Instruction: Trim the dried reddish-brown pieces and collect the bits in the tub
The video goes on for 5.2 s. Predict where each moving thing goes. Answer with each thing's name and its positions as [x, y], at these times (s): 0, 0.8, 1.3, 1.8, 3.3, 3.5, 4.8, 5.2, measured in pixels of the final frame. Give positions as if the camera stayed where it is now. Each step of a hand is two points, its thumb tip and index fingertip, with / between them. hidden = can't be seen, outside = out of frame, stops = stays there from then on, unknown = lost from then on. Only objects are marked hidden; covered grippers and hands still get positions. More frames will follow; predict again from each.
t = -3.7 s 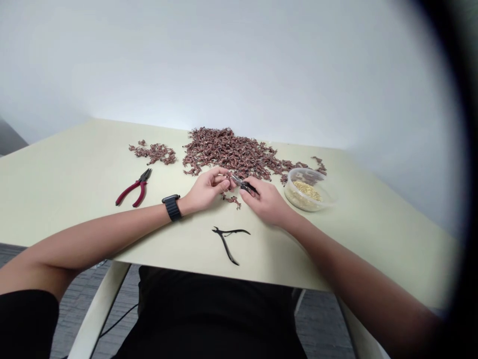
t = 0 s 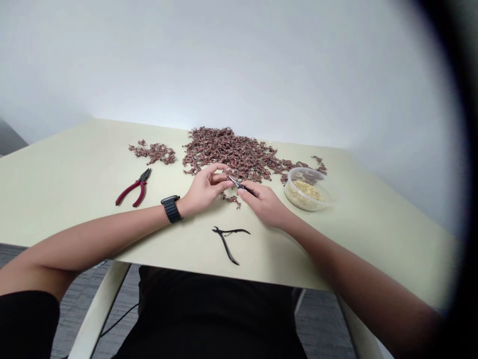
right hand: [239, 191]/[239, 198] [242, 192]/[241, 191] [244, 194]/[245, 193] [242, 191]/[241, 198] [243, 193]/[246, 198] [243, 194]/[245, 198] [243, 193]/[248, 197] [243, 194]/[251, 196]

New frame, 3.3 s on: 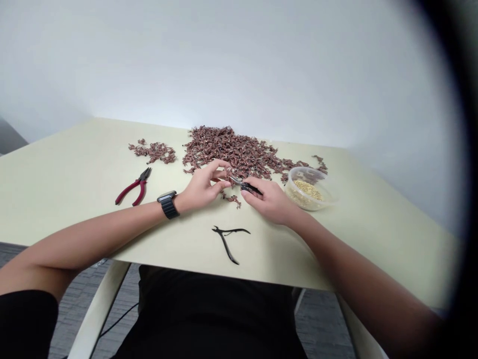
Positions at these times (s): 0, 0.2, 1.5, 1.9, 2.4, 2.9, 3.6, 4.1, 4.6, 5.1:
small black-handled pliers: [246, 185] [246, 186] [246, 187] [247, 186] [247, 187] [248, 187] [250, 184] [252, 194] [251, 192] [255, 192]
left hand: [229, 184]/[230, 168] [229, 185]/[230, 170] [230, 185]/[233, 172] [231, 186]/[234, 173] [232, 185]/[234, 174] [232, 186]/[234, 174] [230, 184]/[233, 171] [182, 152]/[175, 148] [222, 184]/[226, 179] [220, 180]/[223, 177]
right hand: [244, 192]/[247, 197] [243, 193]/[246, 197] [243, 193]/[248, 197] [244, 193]/[251, 196] [244, 194]/[251, 196] [245, 196]/[251, 197] [249, 188]/[251, 197] [248, 195]/[255, 190] [246, 187]/[250, 183] [335, 144]/[330, 146]

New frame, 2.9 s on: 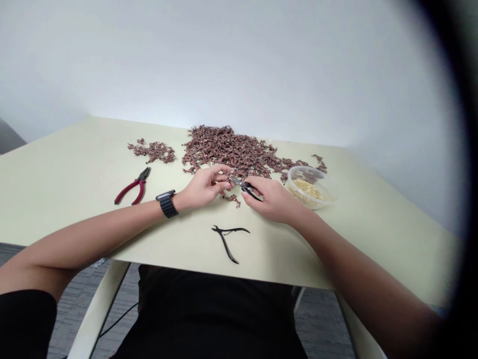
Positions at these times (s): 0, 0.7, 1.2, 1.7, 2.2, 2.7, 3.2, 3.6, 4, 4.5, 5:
small black-handled pliers: [247, 186] [249, 183] [251, 193] [251, 191] [256, 192] stops
dried reddish-brown piece: [317, 157] [317, 157] [317, 157] [317, 157] [317, 157] [284, 166] [230, 182] stops
left hand: [231, 186]/[234, 174] [230, 184]/[233, 170] [181, 152]/[174, 147] [222, 183]/[225, 179] [219, 179]/[223, 177] [221, 178]/[224, 178] [233, 195]/[235, 187] [232, 185]/[234, 185] [234, 190]/[235, 190] stops
right hand: [244, 195]/[250, 196] [248, 187]/[250, 196] [248, 195]/[255, 189] [245, 186]/[249, 182] [334, 143]/[330, 145] unknown

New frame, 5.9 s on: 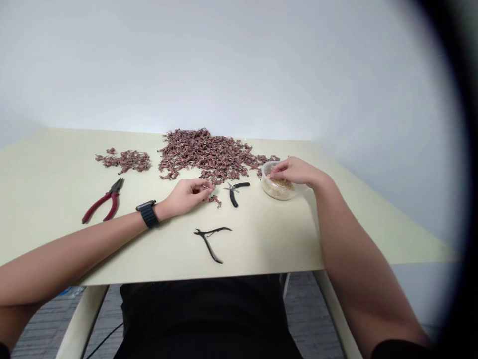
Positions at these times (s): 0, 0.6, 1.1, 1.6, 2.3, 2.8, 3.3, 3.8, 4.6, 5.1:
dried reddish-brown piece: [208, 185] [208, 186] [212, 186] [211, 187] [211, 189] [212, 191] [214, 194] [219, 190] stops
left hand: [214, 191]/[214, 193] [213, 191]/[214, 193] [217, 190]/[219, 191] [221, 195]/[220, 203] [224, 195]/[222, 205] [221, 198]/[222, 207] [223, 201]/[216, 214] [222, 195]/[221, 198] [220, 193]/[220, 187] [220, 192]/[220, 188]
right hand: [274, 177]/[274, 179] [271, 174]/[274, 176] [258, 156]/[259, 158] [229, 183]/[227, 185] [220, 192]/[216, 192] [221, 193]/[217, 194] [218, 195]/[222, 192] [223, 193]/[225, 192] [276, 179]/[276, 181] [275, 176]/[276, 180]

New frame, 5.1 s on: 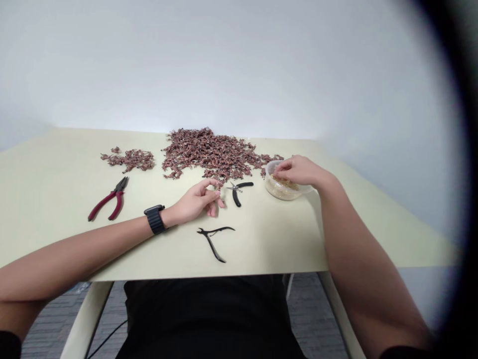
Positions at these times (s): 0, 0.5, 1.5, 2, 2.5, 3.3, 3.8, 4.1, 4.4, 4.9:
thin gold pin: hidden [228, 187] [222, 188] [218, 189] [215, 191] [216, 190] hidden hidden hidden hidden
left hand: [223, 191]/[223, 187] [223, 189]/[221, 191] [225, 189]/[222, 194] [225, 191]/[222, 195] [222, 194]/[221, 197] [223, 193]/[222, 198] [223, 196]/[222, 195] stops
right hand: [278, 176]/[279, 179] [234, 183]/[232, 186] [227, 188]/[226, 191] [226, 189]/[225, 193] [224, 190]/[225, 193] [226, 189]/[221, 190] [222, 189]/[224, 191] stops

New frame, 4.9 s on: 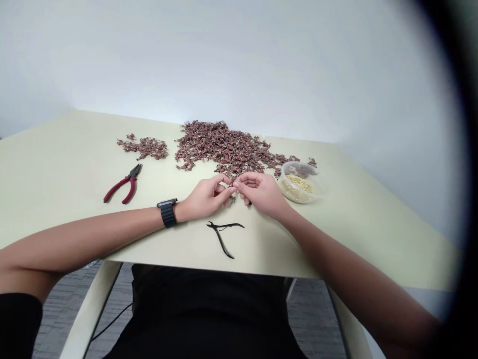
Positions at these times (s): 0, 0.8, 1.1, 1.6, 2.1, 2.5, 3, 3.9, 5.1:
left hand: [237, 191]/[233, 190] [238, 190]/[233, 192] [238, 192]/[234, 193] [237, 192]/[234, 190] [236, 190]/[235, 192] [234, 187]/[231, 199] [236, 191]/[233, 196] [230, 178]/[227, 188] [225, 174]/[228, 181]

